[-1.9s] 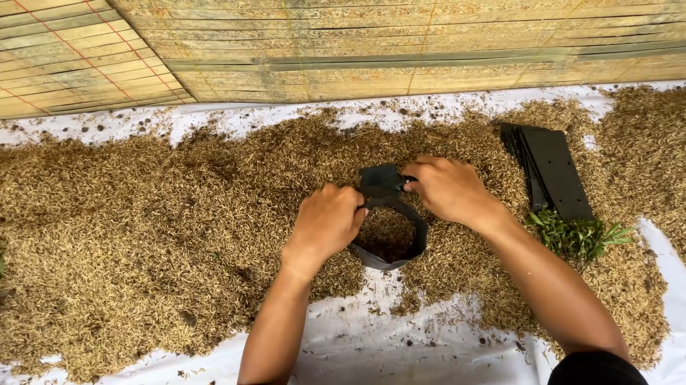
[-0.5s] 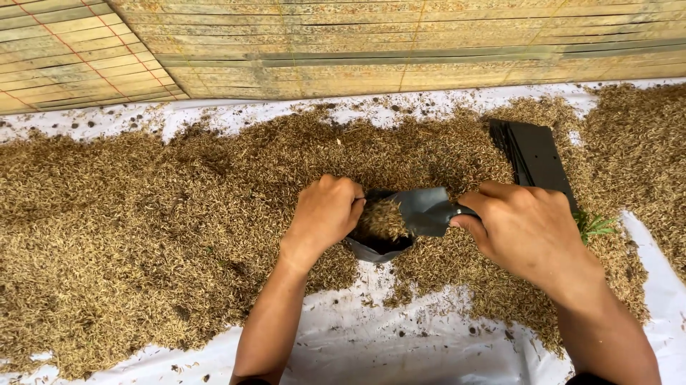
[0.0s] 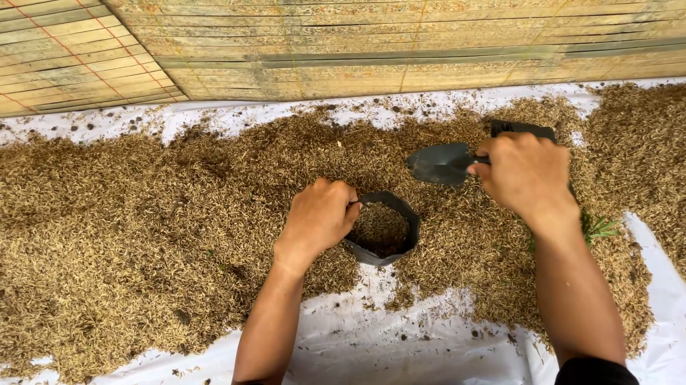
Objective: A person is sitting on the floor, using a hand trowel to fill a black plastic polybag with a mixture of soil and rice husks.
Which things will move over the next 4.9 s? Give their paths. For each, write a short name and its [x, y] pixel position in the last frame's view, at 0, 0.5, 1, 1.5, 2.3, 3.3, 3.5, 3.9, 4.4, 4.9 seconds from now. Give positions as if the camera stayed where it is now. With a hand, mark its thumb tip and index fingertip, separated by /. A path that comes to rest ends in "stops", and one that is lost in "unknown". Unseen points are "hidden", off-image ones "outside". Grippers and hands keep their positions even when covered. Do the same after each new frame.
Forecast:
dark hand trowel: [457, 164] [407, 165] [443, 183] [438, 229] [394, 161] [388, 166] [399, 168] [441, 182] [435, 231] [419, 222]
left hand: [347, 205]/[347, 206] [347, 206]/[343, 220] [348, 203]/[350, 201] [345, 203]/[349, 201] [346, 212]/[348, 202] [345, 211]/[349, 202] [347, 211]/[351, 200] stops
right hand: [481, 161]/[486, 151] [428, 170]/[424, 165] [478, 186]/[467, 174] [474, 226]/[487, 235] [415, 164]/[411, 156] [408, 168]/[403, 164] [423, 171]/[417, 166] [468, 185]/[464, 173] [466, 228]/[465, 218] [440, 223]/[435, 216]

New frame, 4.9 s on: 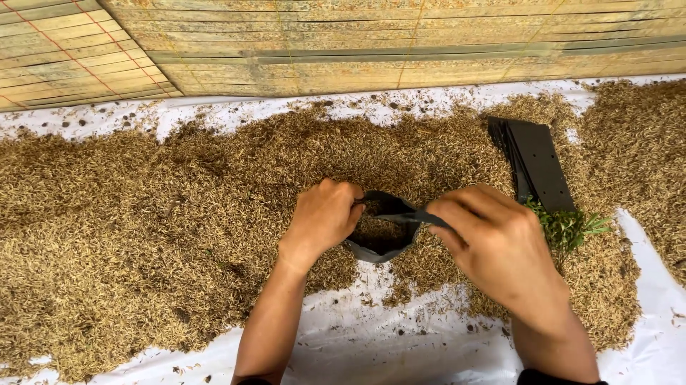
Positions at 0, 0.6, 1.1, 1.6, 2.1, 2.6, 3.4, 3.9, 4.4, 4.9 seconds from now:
dark hand trowel: [418, 217] [407, 226] [415, 222] [415, 227] [411, 236] [392, 228] [406, 208] [410, 218] [417, 223] [408, 244]
right hand: [439, 218]/[435, 211] [407, 235]/[401, 219] [412, 229]/[407, 214] [415, 233]/[408, 220] [411, 241]/[403, 232] [396, 231]/[384, 222] [411, 212]/[398, 202] [418, 220]/[399, 210] [423, 230]/[408, 218] [420, 249]/[400, 239]

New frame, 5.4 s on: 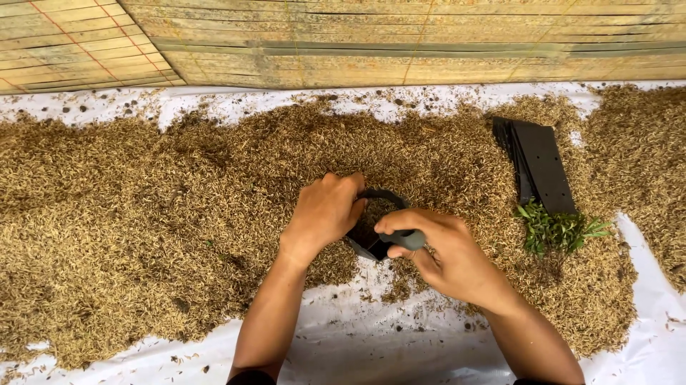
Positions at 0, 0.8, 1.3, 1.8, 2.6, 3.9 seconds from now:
dark hand trowel: [396, 237] [404, 205] [386, 221] [391, 210] [420, 215] [394, 148]
left hand: [353, 203]/[357, 195] [352, 201]/[355, 193] [351, 202]/[353, 196] [347, 195]/[351, 198] [347, 198]/[348, 200] [329, 190]/[331, 194]
right hand: [403, 241]/[384, 232] [412, 209]/[398, 198] [389, 226]/[376, 217] [391, 213]/[382, 205] [430, 222]/[427, 212] [424, 151]/[415, 144]

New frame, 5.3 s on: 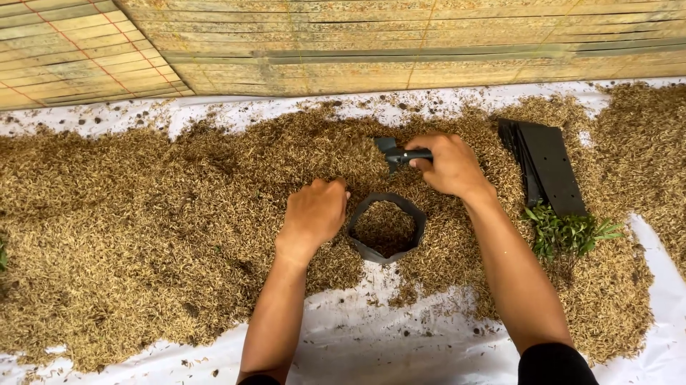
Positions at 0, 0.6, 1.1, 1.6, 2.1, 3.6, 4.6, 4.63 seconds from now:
dark hand trowel: [396, 155] [434, 178] [423, 223] [425, 223] [432, 223] [448, 236] [391, 165] [390, 166]
left hand: [335, 199]/[338, 198] [349, 196]/[339, 201] [355, 200]/[355, 202] [360, 205]/[360, 202] [361, 207]/[360, 199] [363, 205]/[360, 206] [347, 206]/[348, 213] [347, 205]/[348, 213]
right hand: [419, 166]/[410, 161] [464, 186]/[457, 170] [452, 231]/[445, 222] [453, 229]/[448, 219] [460, 232]/[455, 220] [487, 241]/[492, 236] [417, 170]/[410, 162] [414, 172]/[409, 164]

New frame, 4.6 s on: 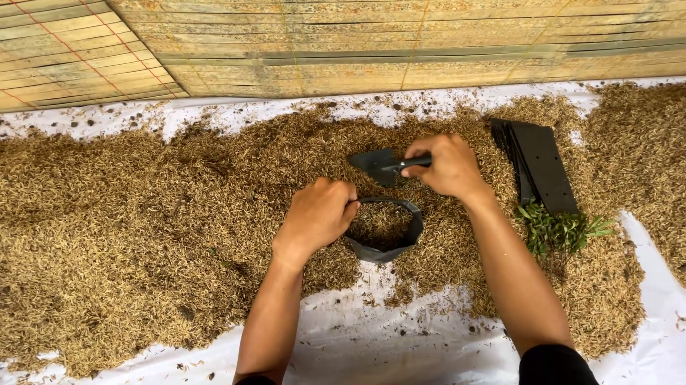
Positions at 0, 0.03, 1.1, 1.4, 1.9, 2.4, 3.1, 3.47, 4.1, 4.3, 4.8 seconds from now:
dark hand trowel: [388, 165] [387, 165] [438, 195] [414, 218] [440, 184] [417, 211] [422, 213] [390, 225] [384, 217] [384, 217] [395, 206]
left hand: [344, 205]/[346, 212] [344, 204]/[346, 212] [351, 201]/[351, 204] [354, 199]/[359, 196] [362, 201]/[372, 195] [366, 192]/[378, 193] [350, 207]/[356, 200] [350, 204]/[353, 211] [351, 200]/[351, 213] [351, 199]/[353, 214] [355, 202]/[358, 201]
right hand: [414, 169]/[407, 162] [411, 171]/[406, 163] [472, 191]/[465, 178] [417, 229]/[421, 204] [455, 189]/[465, 172] [438, 260]/[408, 199] [409, 219]/[405, 217] [388, 221]/[379, 221] [384, 212]/[375, 213] [383, 213]/[375, 213] [393, 201]/[386, 200]

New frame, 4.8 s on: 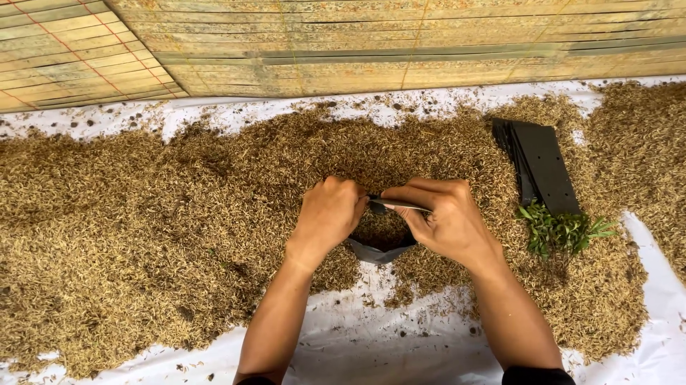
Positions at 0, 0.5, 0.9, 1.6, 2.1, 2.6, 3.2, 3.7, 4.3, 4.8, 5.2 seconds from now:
dark hand trowel: [393, 204] [405, 201] [404, 199] [416, 202] [404, 204] [392, 208] [395, 215] [399, 219] [403, 228] [407, 214] [418, 212]
left hand: [354, 200]/[357, 199] [354, 204]/[357, 198] [353, 206]/[354, 201] [350, 206]/[347, 206] [349, 212]/[343, 209] [339, 211]/[344, 202] [343, 210]/[344, 208] [345, 208]/[344, 205] [348, 208]/[346, 207] [348, 209]/[348, 200] [347, 210]/[347, 202]
right hand: [391, 199]/[384, 198] [406, 196]/[401, 194] [406, 193]/[403, 191] [411, 200]/[408, 196] [397, 204]/[394, 202] [387, 207]/[382, 204] [389, 215]/[386, 212] [394, 222]/[391, 218] [397, 230]/[397, 229] [405, 215]/[405, 213] [416, 211]/[412, 208]

